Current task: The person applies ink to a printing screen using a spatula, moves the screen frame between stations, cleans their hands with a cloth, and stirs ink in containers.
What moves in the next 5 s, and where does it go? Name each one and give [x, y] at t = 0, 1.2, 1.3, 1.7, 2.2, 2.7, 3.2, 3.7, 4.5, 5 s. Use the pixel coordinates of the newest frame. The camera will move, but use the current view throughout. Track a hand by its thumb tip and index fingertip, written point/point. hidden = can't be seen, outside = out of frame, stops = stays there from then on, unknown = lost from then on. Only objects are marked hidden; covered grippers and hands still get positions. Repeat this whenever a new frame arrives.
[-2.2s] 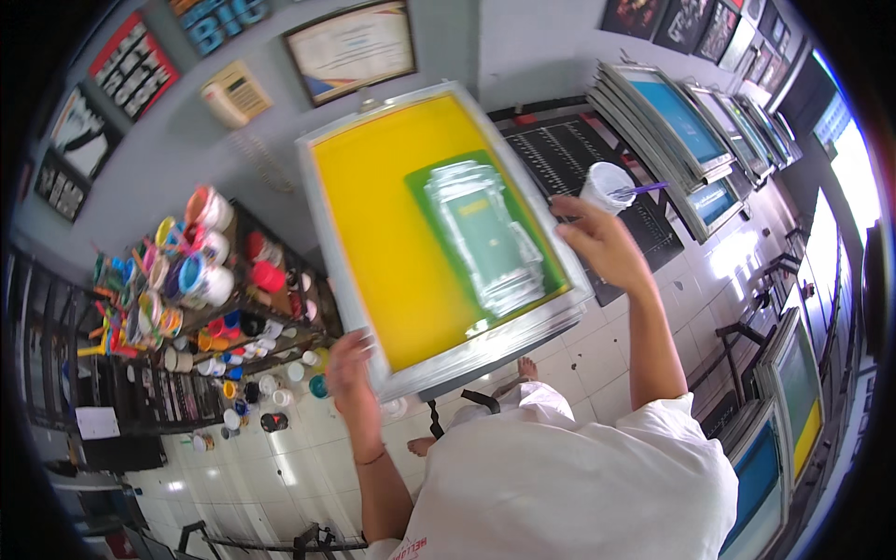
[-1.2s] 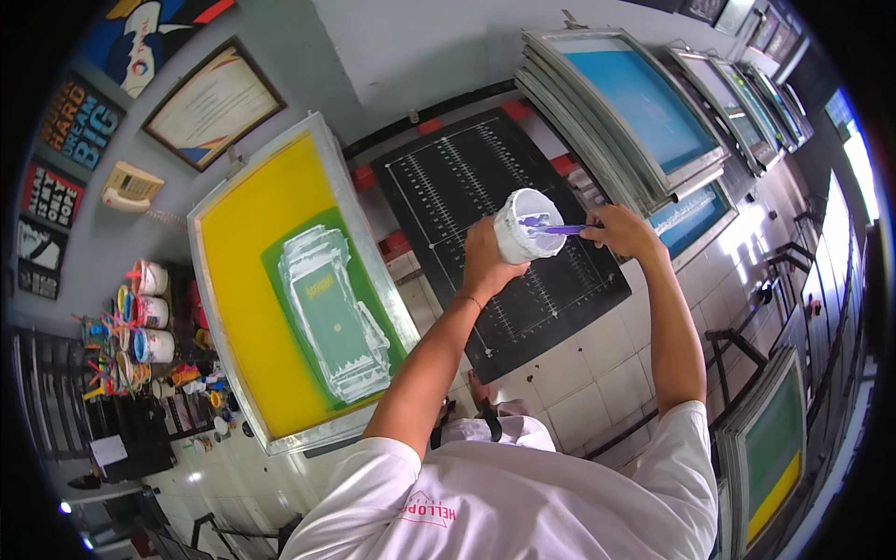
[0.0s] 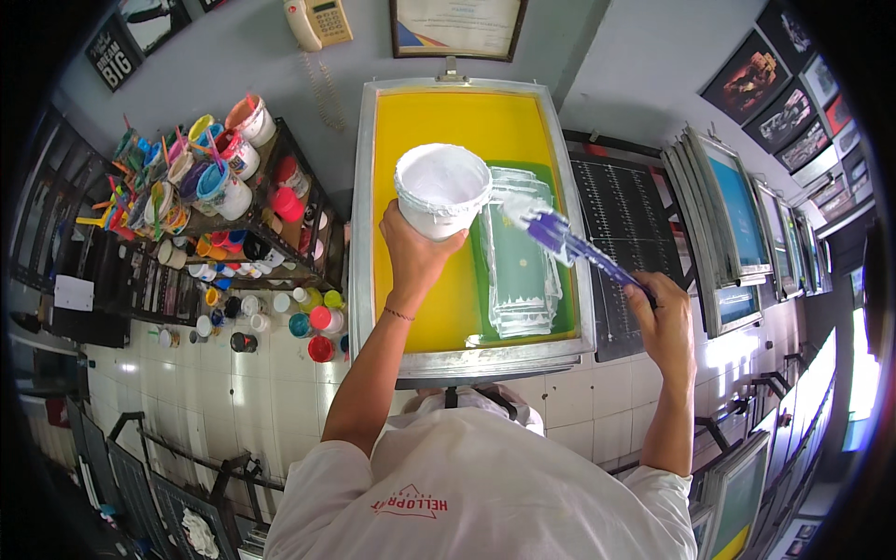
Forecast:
white ink tub: [441, 190] [444, 217] [443, 218] [437, 231] [454, 225] [463, 213] [447, 233] [434, 240] [483, 242] [421, 233]
purple spatula: [574, 245] [586, 333] [585, 331] [577, 247] [575, 179] [587, 267] [569, 300] [591, 317] [551, 275] [553, 340]
left hand: [464, 233]/[412, 197] [457, 267]/[406, 228] [457, 268]/[405, 229] [452, 284]/[398, 243] [465, 274]/[421, 233] [471, 250]/[426, 221] [455, 277]/[411, 240] [445, 284]/[396, 246] [479, 289]/[443, 243] [439, 273]/[394, 239]
right hand: [629, 286]/[634, 277] [604, 360]/[608, 360] [603, 357]/[607, 358] [593, 267]/[602, 275] [620, 212]/[621, 194] [647, 305]/[641, 284] [607, 314]/[603, 299] [631, 328]/[627, 313] [630, 326]/[614, 302] [584, 362]/[587, 352]

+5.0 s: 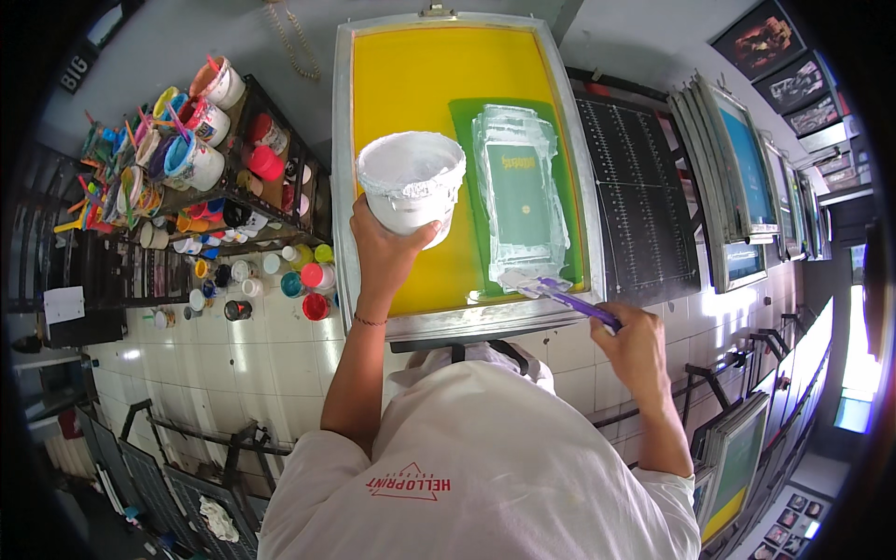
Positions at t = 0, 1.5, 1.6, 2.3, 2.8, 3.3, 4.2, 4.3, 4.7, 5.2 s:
white ink tub: [412, 183] [459, 155] [444, 152] [418, 183] [395, 202] [393, 212] [372, 229] [373, 229] [383, 219] [387, 206]
purple spatula: [566, 298] [580, 229] [592, 251] [588, 182] [535, 123] [538, 113] [528, 96] [524, 98] [523, 101] [623, 264]
left hand: [434, 224]/[382, 190] [473, 200]/[412, 154] [471, 197]/[407, 156] [454, 230]/[382, 189] [437, 247]/[363, 211] [436, 254]/[360, 223] [417, 270]/[344, 244] [417, 271]/[345, 244] [424, 265]/[349, 233] [425, 253]/[354, 216]
right hand: [598, 322]/[601, 309] [650, 266]/[634, 285] [658, 287]/[643, 302] [619, 201]/[622, 195] [577, 122]/[571, 109] [585, 111]/[578, 99] [571, 93]/[564, 81] [571, 95]/[564, 83] [569, 103]/[563, 89] [672, 274]/[664, 254]

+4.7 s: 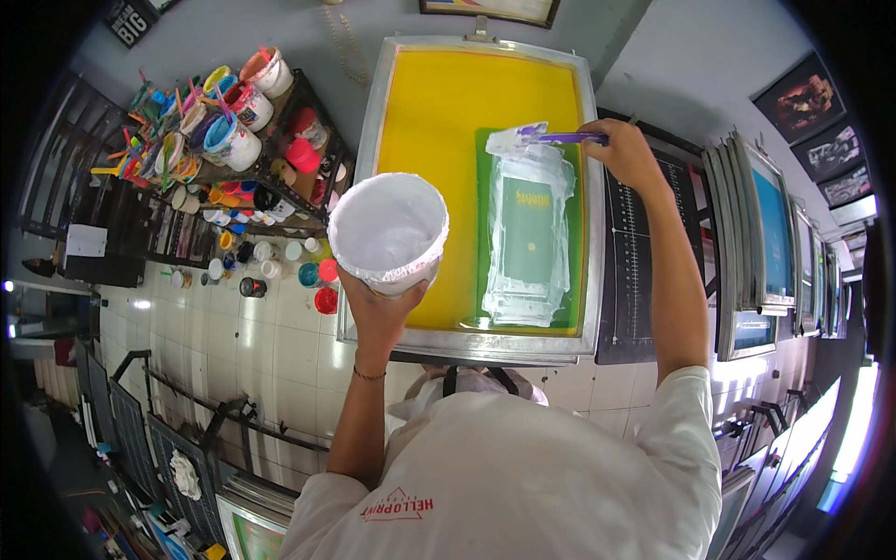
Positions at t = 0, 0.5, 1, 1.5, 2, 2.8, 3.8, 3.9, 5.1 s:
white ink tub: [389, 232] [393, 224] [397, 227] [445, 241] [532, 255] [669, 257] hidden hidden hidden
purple spatula: [549, 137] [627, 313] [575, 320] [621, 227] [701, 240] stops
yellow-green printing screen with white ink: [475, 195] [475, 195] [475, 195] [475, 195] [475, 195] [475, 195] [454, 203] [386, 225] outside
left hand: [420, 282]/[356, 240] [422, 272]/[363, 225] [422, 276]/[368, 225] [454, 285]/[408, 221] [546, 315]/[516, 238] [652, 284]/[634, 247] [336, 290]/[318, 293] [286, 349]/[278, 353] outside
right hand: [588, 145]/[586, 130] [665, 332]/[661, 311] [615, 341]/[609, 320] [689, 299]/[688, 255] [714, 264]/[738, 201] [685, 354]/[683, 340] [598, 254]/[596, 236] [570, 246]/[565, 229] [225, 526]/[229, 515]

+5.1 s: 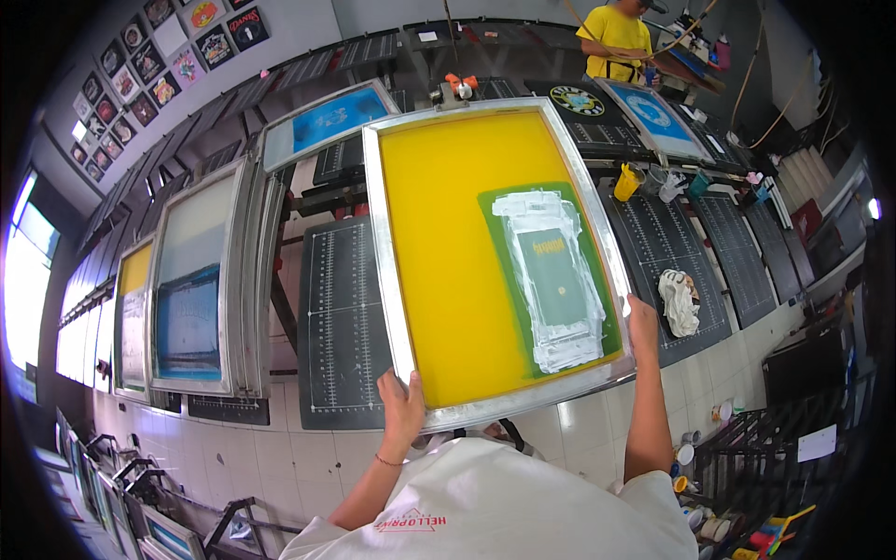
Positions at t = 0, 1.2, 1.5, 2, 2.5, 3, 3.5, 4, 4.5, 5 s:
yellow-green printing screen with white ink: [493, 259] [517, 281] stops
left hand: [414, 376]/[395, 370] [377, 298]/[398, 289] [382, 305]/[402, 280] [478, 550]/[486, 550] outside outside outside outside outside unknown
right hand: [630, 295]/[625, 305] [679, 316]/[671, 309] [584, 492]/[597, 482] outside outside outside outside outside outside [121, 503]/[121, 497]

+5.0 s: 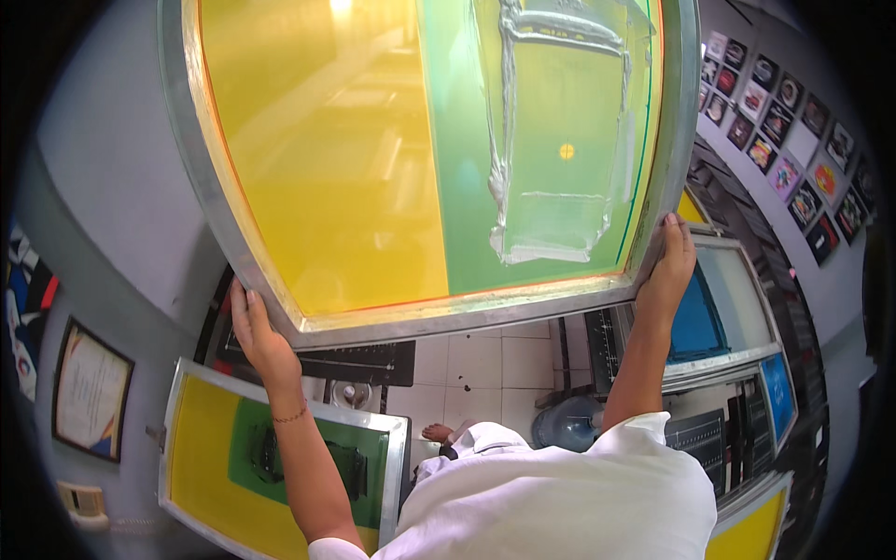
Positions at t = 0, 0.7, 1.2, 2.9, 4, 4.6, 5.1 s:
yellow-green printing screen with white ink: [434, 133] [435, 92] [240, 284] [157, 491] hidden hidden hidden
left hand: [246, 292]/[243, 268] [215, 260]/[219, 238] [214, 532]/[201, 514] unknown
right hand: [670, 217]/[659, 209] [679, 199]/[668, 188] [497, 228]/[482, 226] [347, 349]/[310, 336] [120, 279]/[112, 245] [112, 303]/[107, 246] [260, 448]/[198, 371]

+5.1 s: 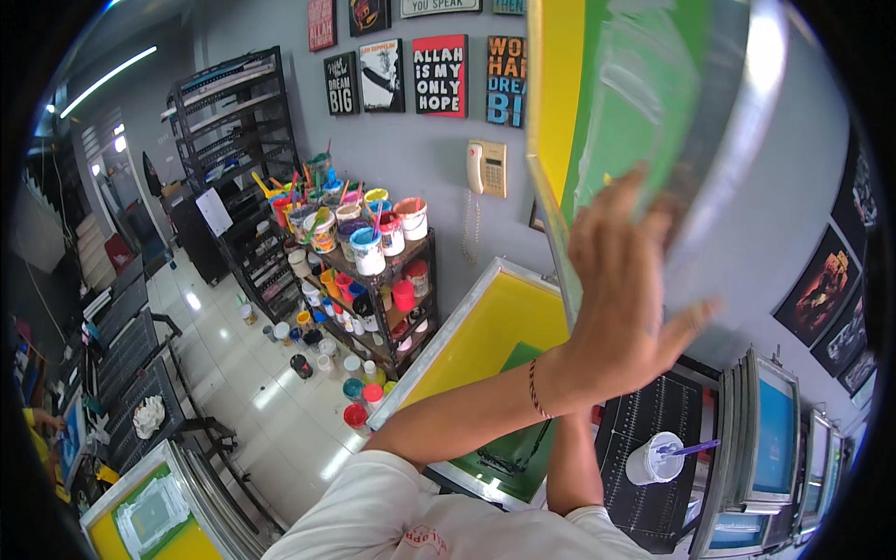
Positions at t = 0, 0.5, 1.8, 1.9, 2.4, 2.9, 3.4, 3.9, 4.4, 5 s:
yellow-green printing screen with white ink: [637, 119] [537, 287] [527, 382] [531, 382] [529, 376] [516, 377] [516, 377] [516, 377] [516, 377] hidden
left hand: [683, 275]/[645, 195] [394, 304]/[397, 314] [443, 363]/[430, 369] [445, 363]/[432, 367] [436, 363]/[429, 370] [335, 493]/[332, 504] [344, 512]/[349, 527] [306, 482]/[310, 492] [259, 424]/[264, 436] [200, 366]/[204, 373]
right hand: [556, 340]/[603, 308] [627, 447]/[628, 431] [609, 459]/[617, 472] [613, 460]/[618, 476] [607, 447]/[617, 465] [586, 411]/[595, 405] [555, 411]/[558, 400] [445, 389]/[445, 384] [311, 371]/[316, 374] [220, 314]/[225, 318]

